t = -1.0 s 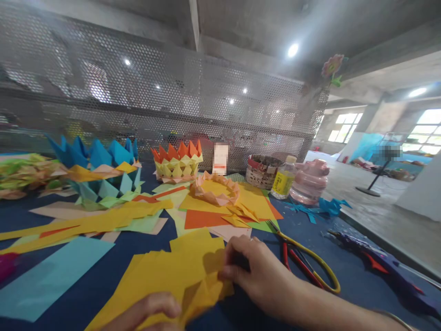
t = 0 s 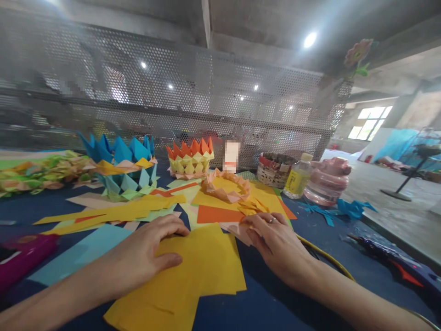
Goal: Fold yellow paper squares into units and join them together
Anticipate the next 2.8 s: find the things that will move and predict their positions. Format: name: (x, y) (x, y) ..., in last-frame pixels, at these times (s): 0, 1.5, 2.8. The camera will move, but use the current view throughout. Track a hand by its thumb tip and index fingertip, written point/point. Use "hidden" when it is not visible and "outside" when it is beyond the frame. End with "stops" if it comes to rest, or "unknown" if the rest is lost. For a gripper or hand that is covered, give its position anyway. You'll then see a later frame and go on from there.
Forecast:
yellow paper square: (196, 260) (204, 268) (212, 269)
left hand: (184, 251)/(185, 234) (201, 247)/(208, 241) (199, 272)/(217, 256)
right hand: (250, 227)/(243, 231) (233, 274)/(220, 266) (231, 269)/(246, 271)

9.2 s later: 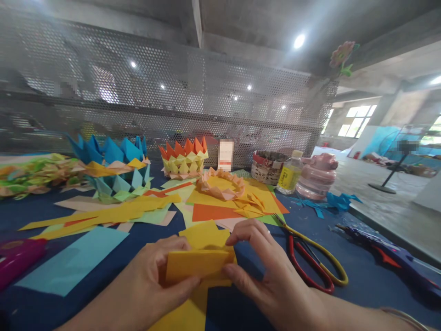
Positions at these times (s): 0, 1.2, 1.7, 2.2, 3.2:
yellow paper square: (200, 265) (202, 271) (204, 274) (200, 271) (204, 276)
left hand: (197, 275)/(192, 278) (198, 273)/(189, 282) (197, 257)/(190, 279) (179, 270)/(193, 252) (188, 267)/(197, 240)
right hand: (229, 260)/(228, 249) (219, 268)/(225, 262) (227, 250)/(229, 264) (229, 247)/(231, 260) (221, 277)/(218, 293)

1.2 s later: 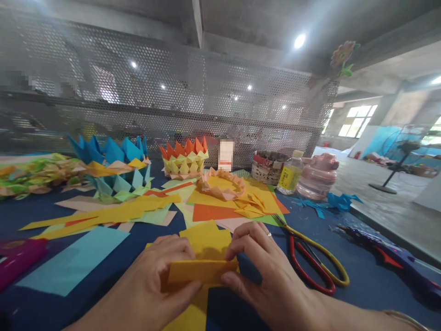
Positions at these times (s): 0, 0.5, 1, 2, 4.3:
left hand: (198, 274)/(189, 282) (198, 257)/(191, 279) (180, 270)/(193, 252) (188, 267)/(197, 240) (188, 292)/(200, 301)
right hand: (220, 269)/(226, 262) (227, 250)/(229, 264) (230, 247)/(232, 260) (222, 277)/(218, 294) (210, 293)/(224, 285)

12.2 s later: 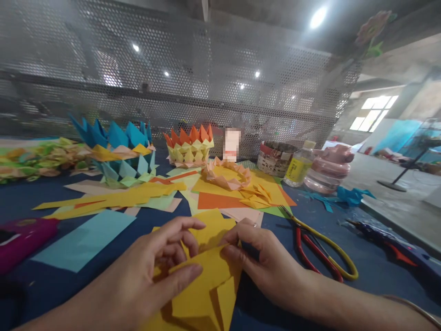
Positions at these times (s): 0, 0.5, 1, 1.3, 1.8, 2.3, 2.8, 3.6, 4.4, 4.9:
yellow paper square: (205, 285) (203, 260) (216, 262) (211, 267) (215, 274) (209, 274) (207, 269) (209, 268) (209, 270) (202, 274)
left hand: (193, 262)/(201, 228) (193, 245)/(199, 249) (187, 266)/(206, 246) (176, 268)/(199, 264) (192, 297)/(213, 278) (184, 300)/(209, 304) (191, 289)/(210, 301) (197, 302)/(215, 300) outside/(215, 296) (162, 264)/(191, 279)
right hand: (225, 243)/(221, 257) (214, 298)/(213, 311) (240, 253)/(226, 268) (236, 255)/(228, 278) (243, 276)/(229, 290) (212, 283)/(224, 287) (208, 273)/(217, 277) (208, 280)/(218, 260) (221, 273)/(218, 262) (222, 268)/(216, 280)

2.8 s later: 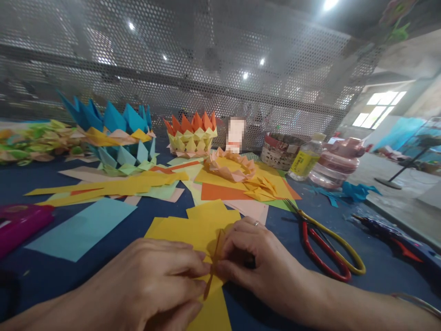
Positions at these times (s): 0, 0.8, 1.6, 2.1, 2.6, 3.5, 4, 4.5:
yellow paper square: (214, 262) (216, 260) (215, 262) (209, 267) (214, 278) stops
left hand: (200, 283)/(219, 295) (206, 296)/(224, 294) (205, 323)/(222, 288) (167, 256)/(197, 271) (207, 271)/(211, 289) (201, 282)/(206, 286) (191, 292)/(204, 293) unknown
right hand: (214, 265)/(224, 269) (214, 272)/(225, 252) (227, 265)/(225, 255) (229, 261)/(223, 273) (229, 273)/(215, 282) (228, 271)/(215, 278) (228, 269)/(216, 276) (218, 286)/(215, 273)

